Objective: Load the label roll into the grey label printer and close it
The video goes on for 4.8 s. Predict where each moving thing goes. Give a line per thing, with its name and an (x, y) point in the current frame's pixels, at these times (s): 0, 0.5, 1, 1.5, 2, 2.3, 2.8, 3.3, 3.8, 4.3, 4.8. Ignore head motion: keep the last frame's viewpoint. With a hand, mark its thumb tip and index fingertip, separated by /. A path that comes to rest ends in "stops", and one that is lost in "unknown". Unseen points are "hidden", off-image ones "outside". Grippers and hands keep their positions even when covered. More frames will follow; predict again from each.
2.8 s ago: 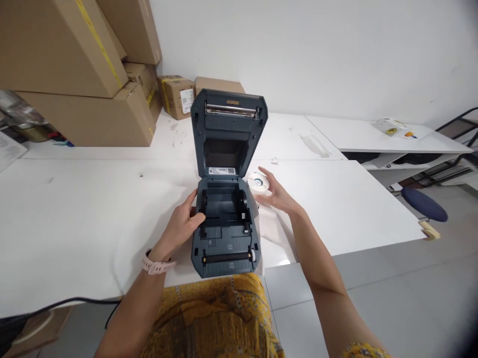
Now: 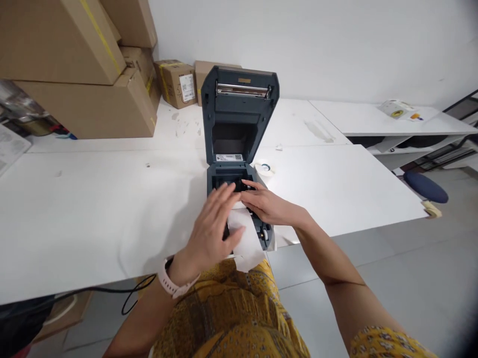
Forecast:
grey label printer with hinged lid: (233, 171) (233, 171) (233, 171) (233, 171) (233, 171) (233, 171) (233, 171) (235, 169) (240, 204) stops
left hand: (240, 223)/(240, 189) (249, 246)/(250, 210) (249, 247)/(251, 211) (248, 246)/(249, 218) (246, 245)/(247, 219) (246, 246)/(250, 219) (248, 248)/(254, 221) (255, 270)/(259, 246) (226, 248)/(208, 214) (218, 252)/(203, 232) (254, 250)/(249, 282)
right hand: (246, 203)/(232, 208) (249, 192)/(240, 191) (246, 189)/(236, 185) (248, 188)/(236, 185) (248, 188)/(236, 185) (248, 189)/(237, 185) (247, 190)/(237, 187) (295, 57)/(262, 60) (280, 232)/(258, 217) (274, 232)/(254, 218) (273, 231)/(253, 218)

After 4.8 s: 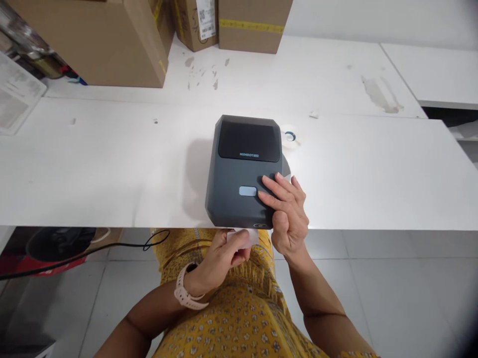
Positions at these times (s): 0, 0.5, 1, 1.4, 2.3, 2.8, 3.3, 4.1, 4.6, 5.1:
grey label printer with hinged lid: (245, 171) (246, 171) (247, 170) (246, 140) (246, 135) (246, 137) (246, 134) (246, 134) (245, 133) (243, 138)
small narrow paper roll: (243, 175) (243, 175) (243, 175) (243, 175) (245, 172) (347, 150) (308, 156) (309, 162) (306, 165) (306, 165)
large white label roll: (290, 139) (290, 139) (290, 139) (290, 139) (290, 139) (290, 139) (290, 139) (290, 139) (288, 138) (340, 103)
left hand: (251, 227)/(241, 255) (216, 235)/(221, 256) (193, 208)/(196, 175) (229, 161)/(214, 120) (221, 169)/(212, 122) (223, 167)/(215, 126) (225, 164)/(217, 129) stops
right hand: (278, 212)/(257, 193) (247, 220)/(244, 195) (299, 232)/(288, 180) (354, 41)/outside (231, 168)/(230, 166) (397, 128)/(312, 127) (335, 135)/(307, 140) (341, 138)/(304, 139) (290, 160)/(284, 119) (309, 118)/(291, 97)

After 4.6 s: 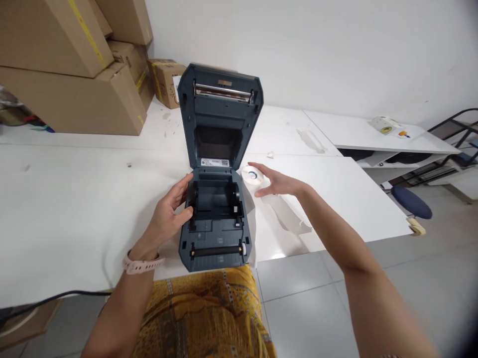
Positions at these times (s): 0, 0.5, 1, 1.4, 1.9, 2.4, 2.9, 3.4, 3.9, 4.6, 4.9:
grey label printer with hinged lid: (217, 177) (215, 181) (214, 177) (213, 179) (217, 176) (217, 176) (221, 198) (221, 210) stops
large white label roll: (252, 179) (274, 162) (213, 200) stops
left hand: (198, 205)/(193, 175) (198, 207)/(194, 175) (195, 210)/(192, 176) (194, 209)/(199, 181) (228, 259)/(233, 228) (238, 294)/(234, 244) (213, 316)/(225, 303) (189, 284)/(192, 239) unknown
right hand: (256, 196)/(248, 164) (258, 171)/(247, 154) (200, 217)/(208, 195) (208, 270)/(198, 234) (206, 294)/(200, 274) (284, 82)/(273, 55) (262, 209)/(230, 189) (247, 262)/(225, 237) (250, 260)/(229, 238) (249, 260)/(229, 239) (227, 250)/(217, 233)

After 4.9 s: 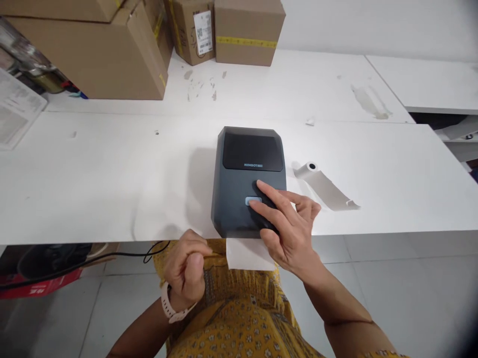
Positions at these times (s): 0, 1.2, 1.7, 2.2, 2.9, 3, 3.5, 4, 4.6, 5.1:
grey label printer with hinged lid: (249, 181) (251, 182) (250, 183) (255, 181) (249, 144) (248, 143) (249, 143) (247, 151) stops
large white label roll: (245, 171) (245, 171) (245, 171) (245, 171) (245, 171) (245, 171) (241, 168) (322, 154) (290, 160) (290, 160)
left hand: (197, 252)/(210, 255) (219, 235)/(207, 197) unknown
right hand: (262, 223)/(249, 205) (290, 223)/(288, 194) (295, 225)/(289, 193) (316, 241)/(303, 182) outside (323, 6)/outside (234, 184)/(229, 153) (314, 170)/(307, 118) (328, 144)/(314, 134) (301, 180)/(292, 161)

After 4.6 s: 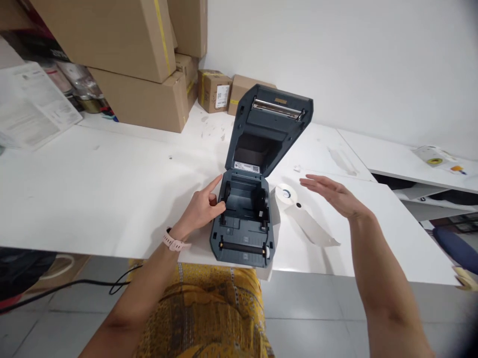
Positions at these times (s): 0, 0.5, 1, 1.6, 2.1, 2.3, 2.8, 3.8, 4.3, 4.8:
small narrow paper roll: (296, 210) (293, 210) (271, 211) (239, 211) (234, 214) (236, 214) (244, 215) (247, 210) stops
left hand: (223, 203)/(220, 174) (224, 202)/(221, 175) (223, 203)/(225, 175) (224, 204)/(225, 176) (225, 202)/(230, 182) (225, 202)/(243, 202) (228, 204)/(242, 215) (226, 203)/(246, 206) (228, 202)/(254, 206) (230, 202)/(251, 212)
right hand: (311, 189)/(301, 180) (291, 216)/(283, 199) unknown

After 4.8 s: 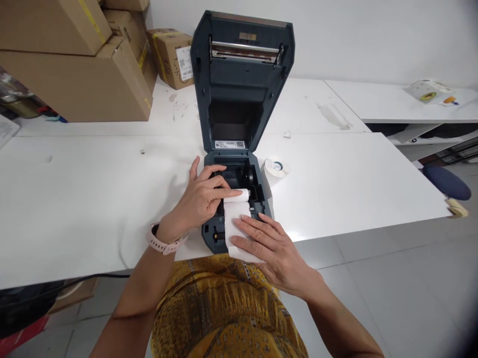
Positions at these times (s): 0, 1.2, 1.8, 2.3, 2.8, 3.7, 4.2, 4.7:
grey label printer with hinged lid: (233, 157) (233, 157) (236, 162) (235, 188) (232, 187) (232, 186) (240, 184) (234, 163)
left hand: (217, 189)/(242, 195) (235, 226)/(252, 218) (217, 298)/(236, 286) (227, 226)/(201, 190) (218, 274)/(223, 275) (193, 260)/(206, 255) (195, 199)/(196, 176) (218, 194)/(208, 165)
right hand: (254, 255)/(232, 239) (294, 235)/(273, 192) (340, 68)/(276, 58) (262, 231)/(246, 212) (264, 232)/(248, 212) (243, 237)/(241, 220) (285, 256)/(282, 184) unknown

